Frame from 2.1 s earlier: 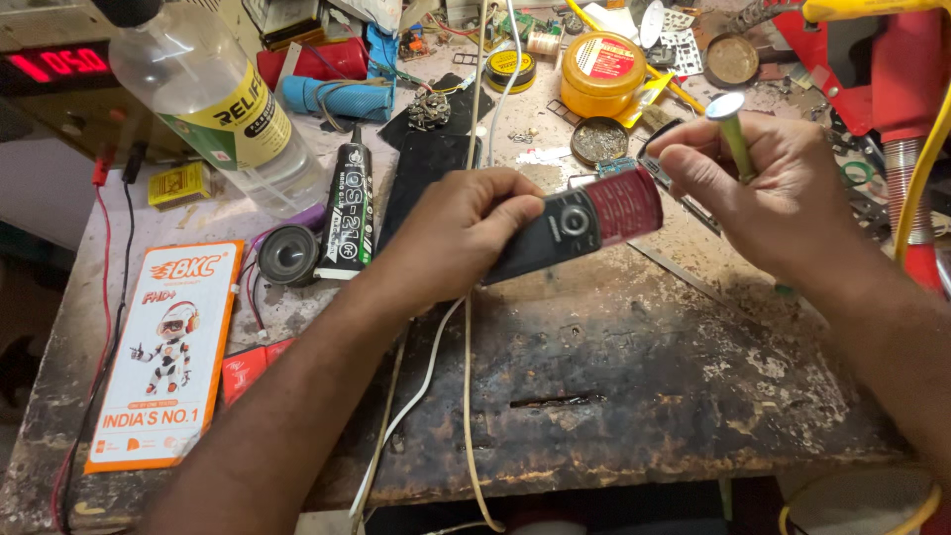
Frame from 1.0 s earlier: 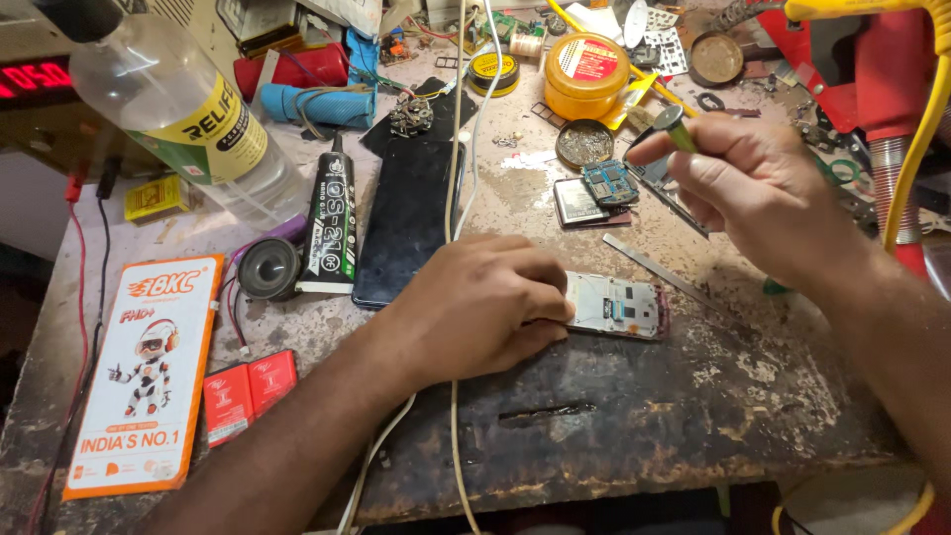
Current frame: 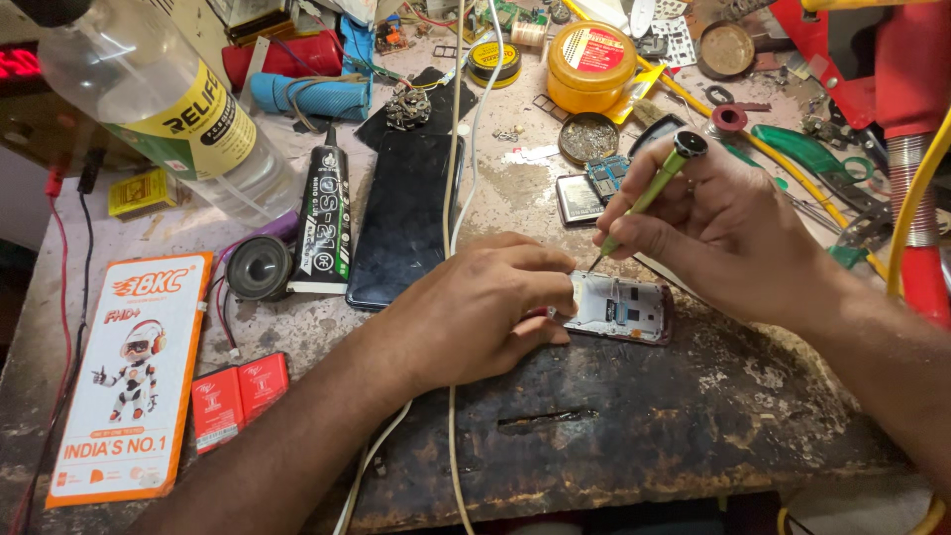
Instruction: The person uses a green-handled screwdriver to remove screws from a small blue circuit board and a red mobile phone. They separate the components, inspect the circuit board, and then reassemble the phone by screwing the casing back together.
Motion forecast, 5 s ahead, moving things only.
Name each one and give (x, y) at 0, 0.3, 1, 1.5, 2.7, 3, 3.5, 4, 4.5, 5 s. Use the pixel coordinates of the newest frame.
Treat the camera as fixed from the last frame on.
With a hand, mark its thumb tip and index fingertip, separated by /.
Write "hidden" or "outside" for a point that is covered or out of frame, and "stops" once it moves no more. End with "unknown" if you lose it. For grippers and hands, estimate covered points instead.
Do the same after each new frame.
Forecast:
green-handled screwdriver: (642, 201) (636, 209) (635, 216) (636, 219) (617, 219) (596, 232) (619, 206) (602, 238) (594, 248) (606, 252)
left hand: (560, 337)/(561, 315) (562, 339)/(559, 304) (559, 340)/(550, 311) (562, 337)/(576, 301) (560, 337)/(569, 306) (562, 337)/(570, 306) (563, 334)/(568, 303) (559, 323)/(563, 289) stops
right hand: (627, 231)/(631, 199) (617, 236)/(627, 195) (614, 244)/(619, 205) (616, 247)/(616, 209) (615, 242)/(617, 157) (604, 266)/(599, 184) (606, 249)/(626, 141) (602, 277)/(632, 189) (598, 287)/(618, 206) (581, 288)/(614, 215)

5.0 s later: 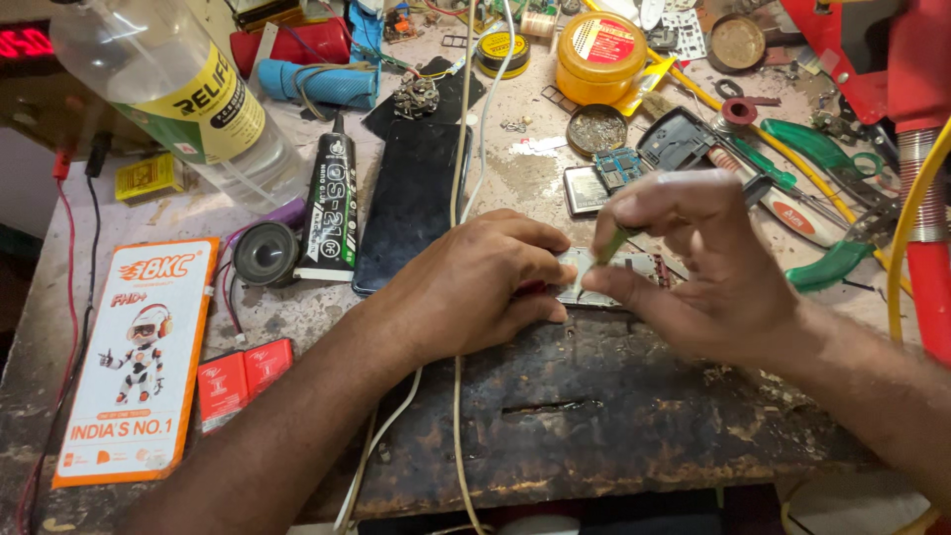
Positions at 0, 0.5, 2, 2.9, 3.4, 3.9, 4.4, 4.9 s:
red and black slider phone: (576, 279) (579, 279) (582, 220) (537, 138) (557, 171) (610, 284) (600, 299) (600, 301)
green-handled screwdriver: (612, 245) (639, 210) (738, 119) (654, 207) (633, 223) (720, 148) (659, 191) (643, 249)
left hand: (558, 318)/(566, 280) (557, 320)/(566, 279) (540, 195)/(532, 208) (488, 135)/(482, 128) (530, 188)/(511, 174) (576, 291)/(584, 269) (579, 341)/(575, 311) (586, 335)/(580, 304)
right hand: (586, 281)/(621, 207) (644, 230)/(680, 151) (732, 127)/(730, 39) (614, 231)/(624, 233) (602, 232)/(612, 219) (677, 159)/(661, 151) (651, 205)/(656, 152) (647, 272)/(684, 193)

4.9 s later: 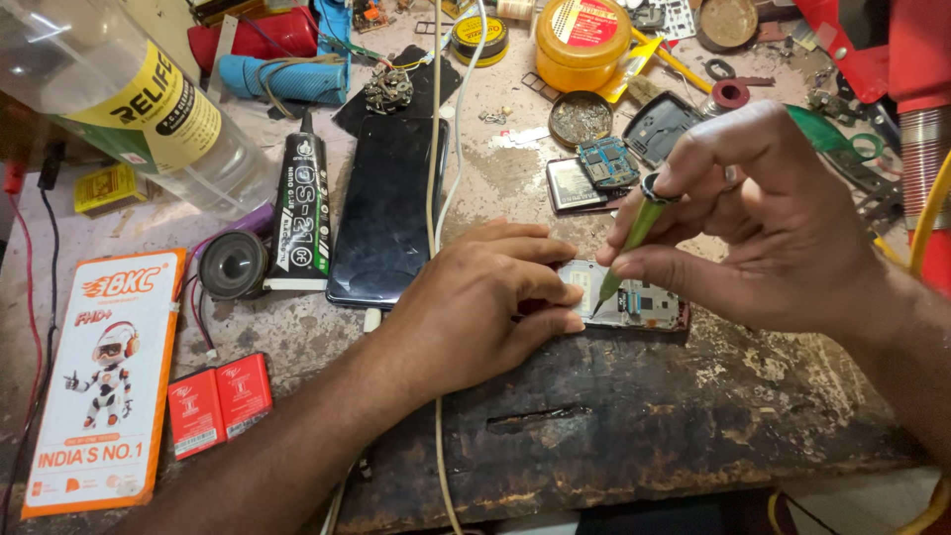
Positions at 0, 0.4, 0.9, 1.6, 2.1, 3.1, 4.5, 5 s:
red and black slider phone: (591, 294) (589, 286) (590, 286) (586, 287) (591, 245) (518, 164) (534, 174) (571, 212)
green-handled screwdriver: (633, 241) (626, 245) (627, 244) (664, 185) (774, 76) (709, 109) (683, 161) (695, 237)
left hand: (578, 330)/(571, 298) (577, 319)/(569, 292) (574, 320)/(566, 293) (569, 338)/(562, 303) (570, 233)/(560, 233) (473, 142)/(473, 161) (497, 172)/(496, 167) (546, 225)/(562, 192)
right hand: (638, 264)/(673, 182) (637, 265)/(666, 187) (636, 269)/(666, 189) (659, 200)/(719, 105) (763, 79)/(833, 4) (687, 146)/(672, 69) (664, 176)/(642, 155) (638, 191)/(634, 154)

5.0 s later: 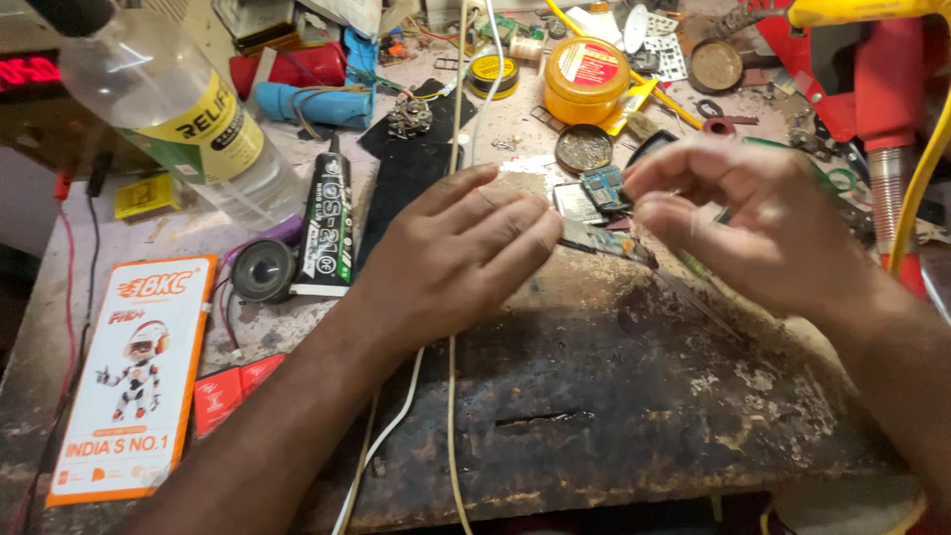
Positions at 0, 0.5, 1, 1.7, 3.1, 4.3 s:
red and black slider phone: (574, 235) (564, 205) (539, 209) (538, 232) (546, 254) (564, 321)
green-handled screwdriver: (689, 262) (689, 262) (689, 262) (689, 262) (689, 262) (640, 94)
left hand: (550, 246)/(566, 216) (535, 232)/(438, 79) (531, 243)/(475, 103) (542, 266)/(478, 114) (539, 231)/(513, 148) (576, 275)/(576, 230)
right hand: (636, 217)/(632, 184) (605, 270)/(631, 184) (574, 299)/(571, 203) (561, 347)/(550, 209) (569, 364)/(534, 228) (624, 157)/(696, 11)

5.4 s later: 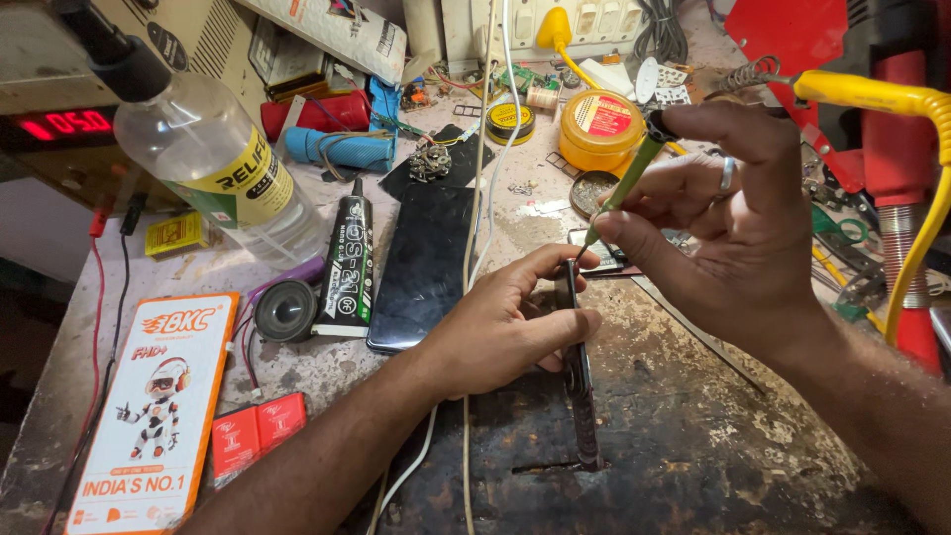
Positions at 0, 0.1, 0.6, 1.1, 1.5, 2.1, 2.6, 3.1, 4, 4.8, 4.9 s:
green-handled screwdriver: (623, 186) (623, 186) (623, 196) (610, 201) (612, 196) (611, 197) (610, 188) (612, 186) (647, 223) (617, 249) (621, 246)
left hand: (590, 319)/(599, 264) (592, 319)/(600, 265) (594, 322)/(598, 266) (593, 329)/(592, 282) (595, 333)/(598, 263) (593, 330)/(599, 262) (591, 325)/(596, 264) (594, 326)/(599, 262) (604, 329)/(601, 260) (613, 346)/(603, 265) (614, 341)/(602, 261)
right hand: (610, 223)/(683, 131) (613, 227)/(685, 132) (600, 237)/(677, 137) (583, 242)/(651, 143) (599, 217)/(649, 121) (609, 211)/(655, 114) (609, 218)/(660, 119) (607, 228)/(661, 123) (613, 272)/(590, 165) (606, 285)/(572, 197) (603, 277)/(578, 188)

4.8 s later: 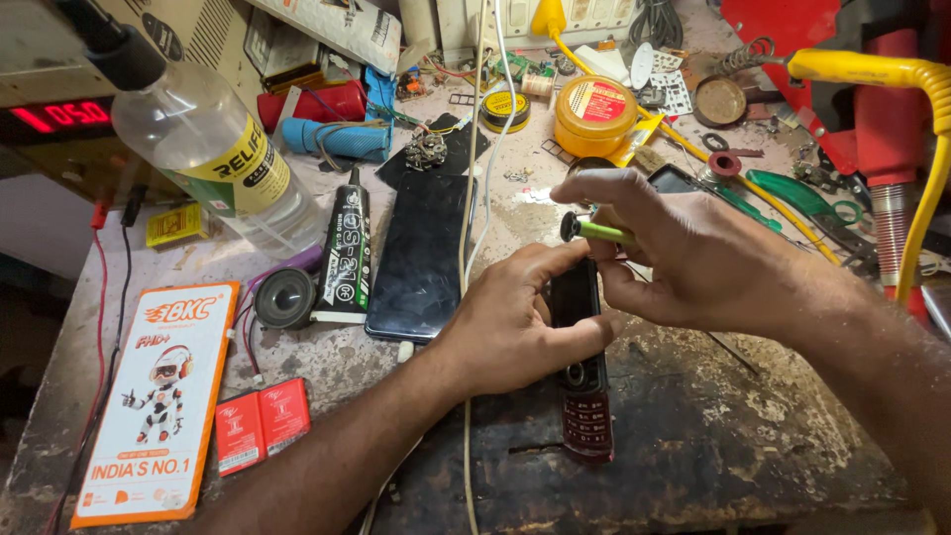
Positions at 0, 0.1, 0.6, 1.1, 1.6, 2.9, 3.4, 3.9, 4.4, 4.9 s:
red and black slider phone: (582, 366) (582, 364) (580, 363) (577, 364) (571, 358) (494, 317) (553, 342) (499, 288) (508, 317) (501, 347)
green-handled screwdriver: (612, 235) (616, 231) (616, 238) (616, 233) (648, 209) (568, 313) (655, 204) (612, 256) (669, 148) (680, 202)
left hand: (610, 332)/(601, 253) (611, 327)/(599, 249) (605, 321)/(593, 274) (606, 328)/(595, 251) (599, 319)/(596, 243) (544, 256)/(562, 299) (578, 291)/(587, 239) (493, 231)/(527, 201) (539, 253)/(546, 225) (560, 285)/(557, 270)
right hand: (604, 272)/(568, 184) (600, 264)/(574, 175) (596, 266)/(578, 189) (602, 269)/(576, 190) (605, 248)/(589, 212) (570, 261)/(569, 253) (591, 252)/(590, 184) (584, 293)/(575, 279) (656, 177)/(633, 161) (657, 218)/(772, 148)

